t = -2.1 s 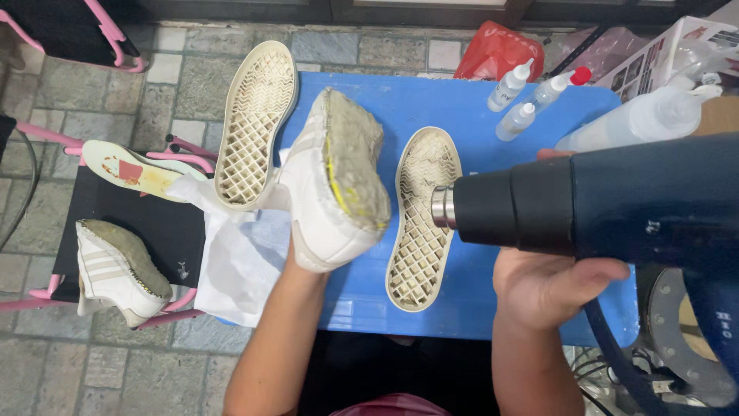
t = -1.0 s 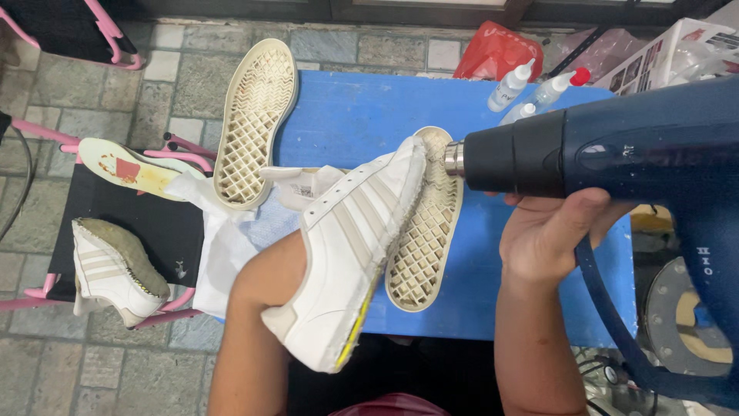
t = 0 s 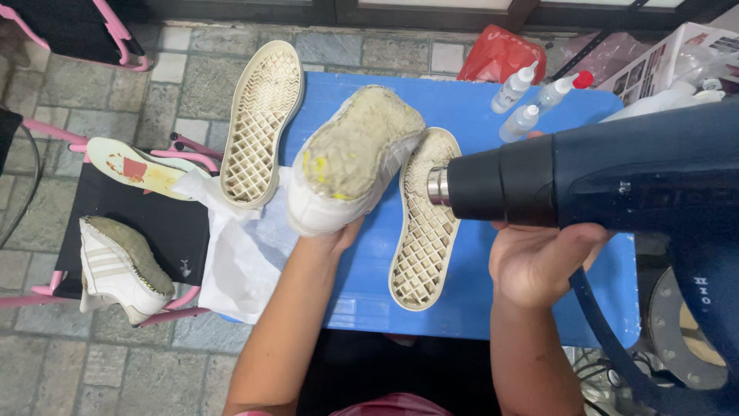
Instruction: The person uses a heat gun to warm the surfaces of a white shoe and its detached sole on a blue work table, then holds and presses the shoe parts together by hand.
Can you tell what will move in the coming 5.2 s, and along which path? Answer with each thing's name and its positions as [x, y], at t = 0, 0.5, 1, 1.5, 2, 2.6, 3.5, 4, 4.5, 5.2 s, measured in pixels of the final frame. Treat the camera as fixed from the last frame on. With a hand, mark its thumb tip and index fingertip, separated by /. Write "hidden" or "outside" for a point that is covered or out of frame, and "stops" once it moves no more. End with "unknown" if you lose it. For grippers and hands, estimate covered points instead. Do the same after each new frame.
dark blue heat gun: [647, 179] [668, 205] [648, 142] [643, 140] [634, 139] [546, 185] [599, 158] [604, 158] [609, 156] [621, 151]
white striped sneaker without sole: [350, 162] [358, 160] [368, 220] [327, 237] [302, 202] [304, 201] [322, 216] [310, 225] [320, 231] [314, 235]
left hand: [328, 157]/[349, 129] [362, 159]/[358, 124] [381, 239]/[375, 168] [286, 248]/[305, 190] [280, 220]/[291, 168] [289, 207]/[293, 157] [332, 214]/[320, 157] [339, 248]/[324, 181] [301, 302]/[317, 226] [287, 269]/[307, 235]
right hand: [598, 233]/[587, 157] [638, 277]/[607, 169] [596, 194]/[633, 141] [592, 185]/[623, 135] [542, 176]/[603, 141] [478, 249]/[471, 222] [493, 192]/[509, 168] [522, 221]/[524, 162] [513, 207]/[544, 146] [516, 184]/[555, 139]

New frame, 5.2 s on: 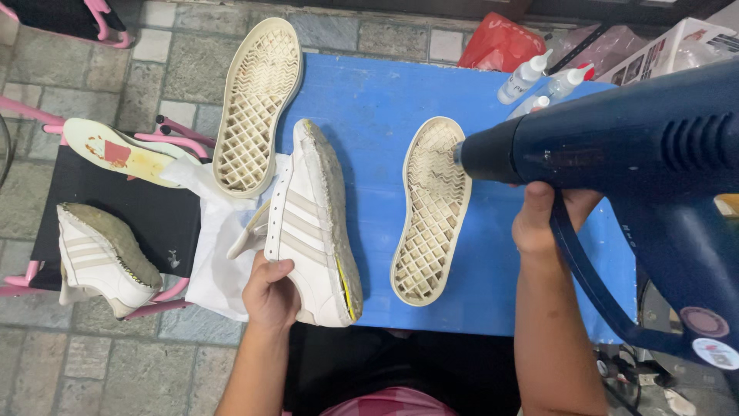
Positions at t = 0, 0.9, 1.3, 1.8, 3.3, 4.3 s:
dark blue heat gun: [641, 156] [644, 142] [632, 144] [631, 141] [555, 158] [596, 147]
white striped sneaker without sole: [312, 229] [304, 227] [321, 228] [332, 227] [292, 226] [308, 229]
left hand: [283, 264]/[304, 229] [263, 251]/[284, 222] [312, 257]/[310, 226] [323, 259]/[316, 229] [252, 259]/[269, 222] [288, 247]/[293, 220]
right hand: [530, 185]/[570, 140] [547, 187]/[592, 135] [535, 185]/[562, 140] [529, 180]/[577, 136] [482, 225]/[491, 173] [522, 213]/[521, 169]

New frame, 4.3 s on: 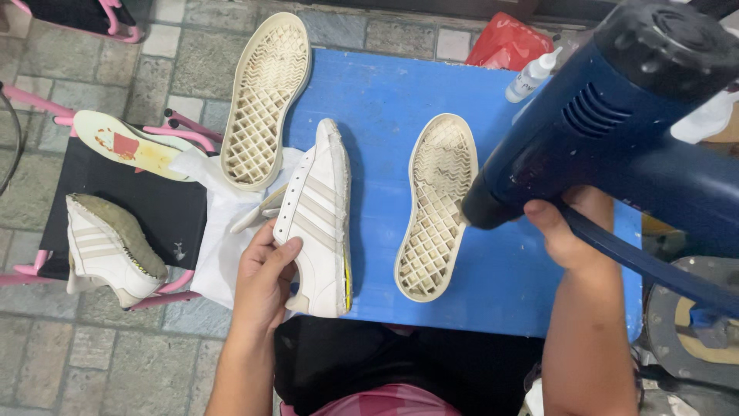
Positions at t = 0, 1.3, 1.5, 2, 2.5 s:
dark blue heat gun: [606, 144] [559, 181] [561, 181] [691, 172] [731, 179]
white striped sneaker without sole: [315, 222] [330, 231] stops
left hand: [293, 240]/[298, 214] [227, 270]/[216, 274] [385, 286]/[347, 205] [630, 273]/[587, 143] [687, 270]/[706, 114]
right hand: [530, 209]/[529, 167] [489, 240]/[489, 205] [495, 249]/[497, 194] [532, 401]/[532, 321] [688, 219]/[708, 178]

